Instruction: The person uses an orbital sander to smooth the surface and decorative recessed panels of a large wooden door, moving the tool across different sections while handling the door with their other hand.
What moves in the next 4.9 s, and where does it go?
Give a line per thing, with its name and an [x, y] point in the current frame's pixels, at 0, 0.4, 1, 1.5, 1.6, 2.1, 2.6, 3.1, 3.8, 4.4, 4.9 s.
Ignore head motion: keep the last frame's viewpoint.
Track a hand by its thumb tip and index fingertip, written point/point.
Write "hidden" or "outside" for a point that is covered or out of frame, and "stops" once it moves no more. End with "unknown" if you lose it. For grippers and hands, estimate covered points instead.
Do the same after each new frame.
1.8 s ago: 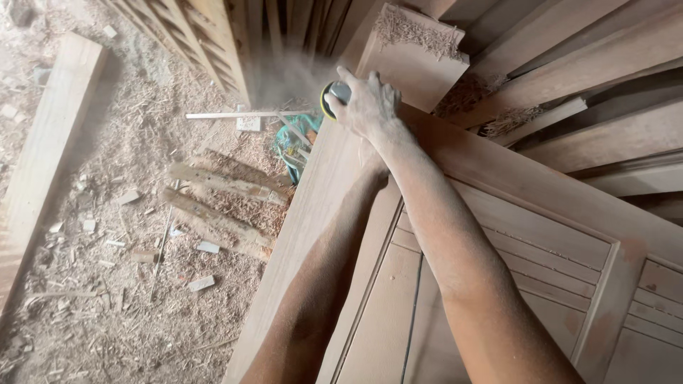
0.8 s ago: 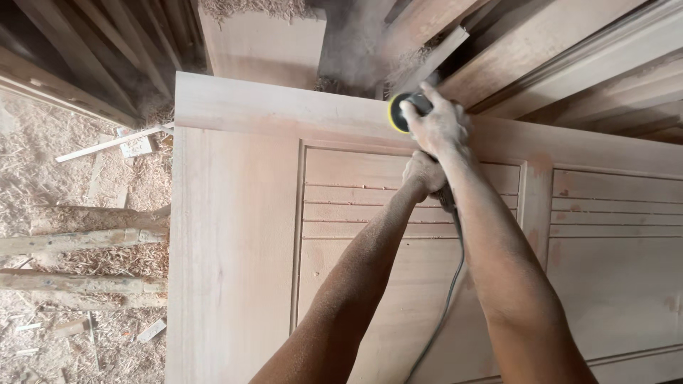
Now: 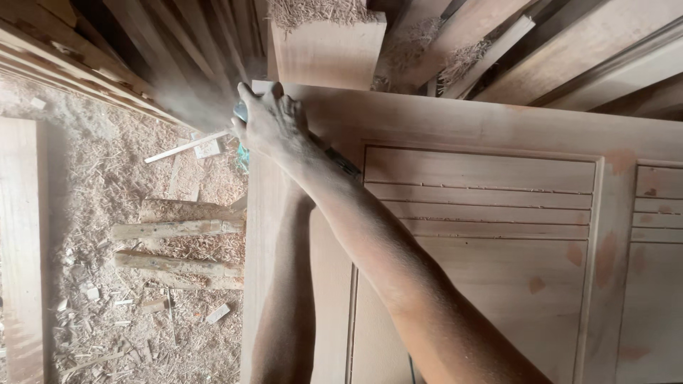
corded sander with yellow-rimmed disc: [254, 117] [393, 123] [549, 128] [467, 123] [423, 123] [425, 104] [573, 107] [649, 120] [678, 149] [461, 136] [548, 141]
left hand: [343, 142]/[328, 131] [459, 168]/[439, 156] [592, 188]/[556, 178] [516, 174]/[499, 162] [480, 164]/[465, 149] [491, 134]/[479, 126] [632, 152]/[612, 146] outside/[669, 165] outside/[680, 190] [538, 166]/[509, 158] [517, 165]/[479, 156]
right hand: [237, 122]/[247, 85] [379, 130]/[391, 96] [542, 126]/[564, 104] [456, 131]/[473, 102] [414, 128]/[429, 97] [413, 110]/[424, 76] [564, 112]/[579, 83] [643, 123]/[663, 97] [667, 147]/outside [454, 137]/[463, 103] unknown

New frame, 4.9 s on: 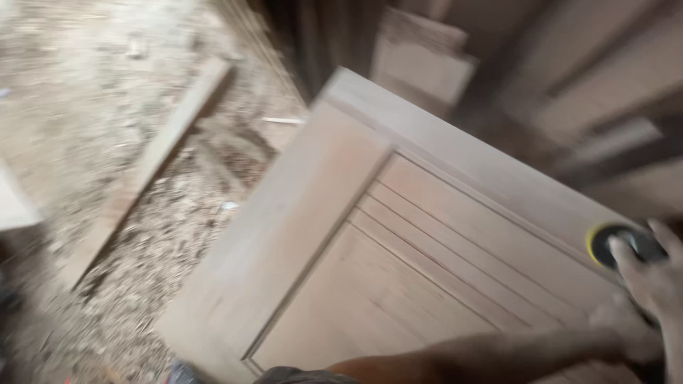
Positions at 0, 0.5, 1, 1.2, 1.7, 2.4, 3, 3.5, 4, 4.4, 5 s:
corded sander with yellow-rimmed disc: [636, 252] outside outside [619, 247] outside outside outside outside outside outside outside
left hand: [587, 254]/[554, 236] outside outside outside/[665, 315] outside outside outside outside outside outside outside

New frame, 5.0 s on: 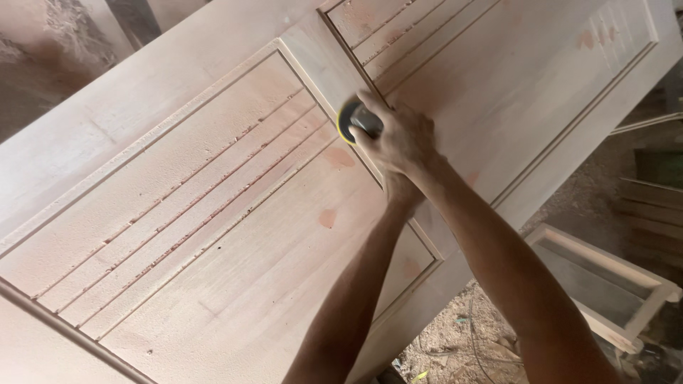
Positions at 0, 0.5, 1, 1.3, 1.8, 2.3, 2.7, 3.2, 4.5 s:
corded sander with yellow-rimmed disc: [366, 123] outside [361, 80] [383, 158] [360, 376] outside [513, 366] [471, 304] [461, 303]
left hand: [437, 167]/[415, 155] [405, 32]/[382, 39] [438, 120]/[415, 108] [456, 194]/[435, 179] outside/[397, 362] outside outside/[557, 364] [546, 274]/[522, 265] [528, 243]/[499, 232]
right hand: [354, 135]/[360, 93] [316, 6]/outside [353, 90]/[355, 47] [377, 169]/[380, 127] outside/[383, 360] outside outside/[522, 357] [484, 329]/[461, 303] [480, 324]/[445, 315]

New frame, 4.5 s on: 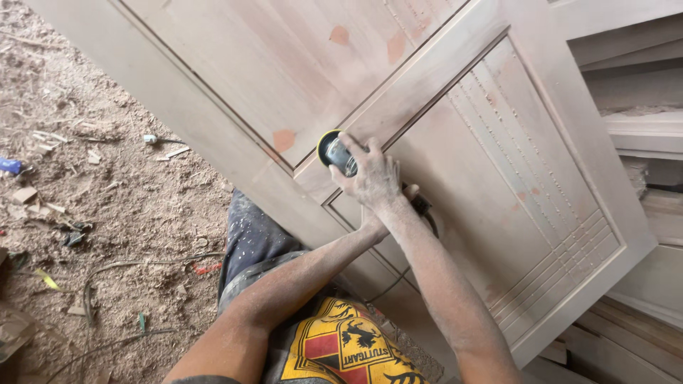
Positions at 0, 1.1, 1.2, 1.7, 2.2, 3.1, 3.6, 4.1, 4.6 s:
corded sander with yellow-rimmed disc: [343, 159] [399, 98] [372, 115] [312, 190] [385, 120] [423, 124] [465, 85] [405, 100] [397, 87]
left hand: [422, 196]/[409, 185] [458, 143]/[442, 138] [439, 160]/[424, 156] [402, 228]/[390, 221] [453, 166]/[437, 161] [465, 184]/[452, 183] [487, 144]/[475, 142] [455, 149]/[445, 145] [433, 144]/[425, 138]
right hand: [334, 173]/[342, 137] [386, 107]/[409, 72] [362, 128]/[378, 91] [306, 205]/[307, 164] [371, 135]/[388, 96] [413, 133]/[434, 105] [454, 89]/[478, 71] [390, 108]/[413, 81] [386, 97]/[410, 67]

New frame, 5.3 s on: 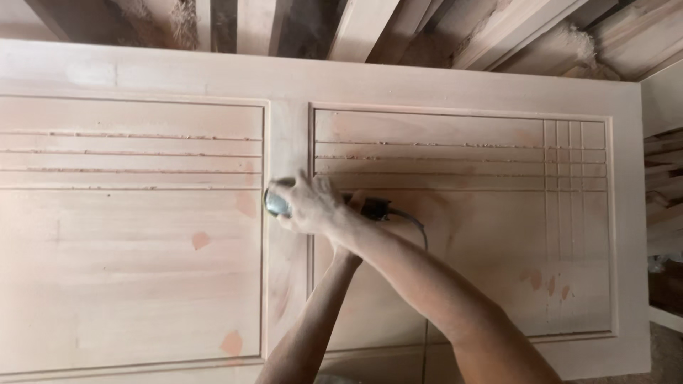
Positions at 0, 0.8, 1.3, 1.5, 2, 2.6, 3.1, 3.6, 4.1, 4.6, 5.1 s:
corded sander with yellow-rimmed disc: [284, 202] [271, 33] [385, 49] [439, 55] [375, 49] [232, 25] [385, 24] [478, 36] [371, 27] [405, 34] [462, 50]
left hand: [374, 203]/[368, 196] [342, 64]/[339, 63] [451, 97]/[438, 93] [495, 102]/[473, 100] [427, 90]/[403, 92] [310, 65]/[300, 63] [447, 80]/[430, 74] [527, 92]/[483, 91] [426, 77]/[402, 66] [460, 83]/[437, 74] [513, 109]/[477, 102]
right hand: [286, 221]/[275, 185] [265, 49]/[268, 14] [377, 60]/[389, 29] [428, 61]/[443, 35] [364, 59]/[384, 27] [230, 38]/[237, 15] [376, 34]/[390, 4] [466, 41]/[488, 19] [361, 36]/[377, 9] [396, 44]/[411, 12] [455, 57]/[472, 32]

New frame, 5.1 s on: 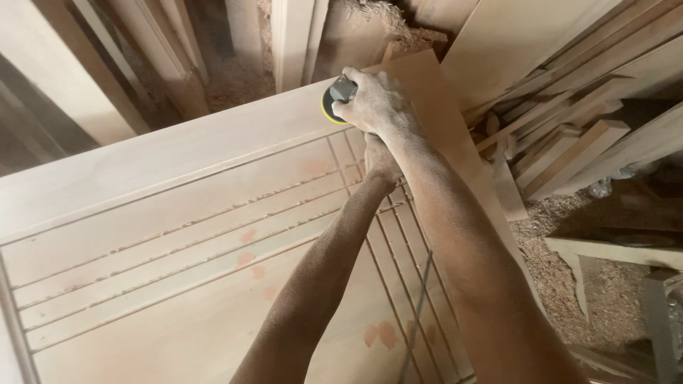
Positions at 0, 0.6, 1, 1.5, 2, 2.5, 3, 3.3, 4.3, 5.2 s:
corded sander with yellow-rimmed disc: [345, 95] [405, 63] [454, 53] [280, 109] [179, 130] [343, 87] [451, 42] [487, 34] [145, 182] [248, 333]
left hand: [424, 145]/[387, 137] [494, 103]/[451, 104] [527, 112]/[476, 109] [371, 138]/[346, 126] [289, 139]/[271, 129] [428, 118]/[396, 121] [525, 90]/[483, 97] [556, 76]/[496, 86] [264, 202]/[254, 193] [331, 373]/[290, 332]
right hand: [338, 110]/[348, 70] [396, 82]/[409, 39] [439, 66]/[454, 30] [274, 130]/[273, 90] [185, 146]/[181, 115] [338, 102]/[343, 63] [443, 56]/[455, 22] [474, 44]/[492, 7] [135, 207]/[139, 160] [234, 357]/[255, 295]

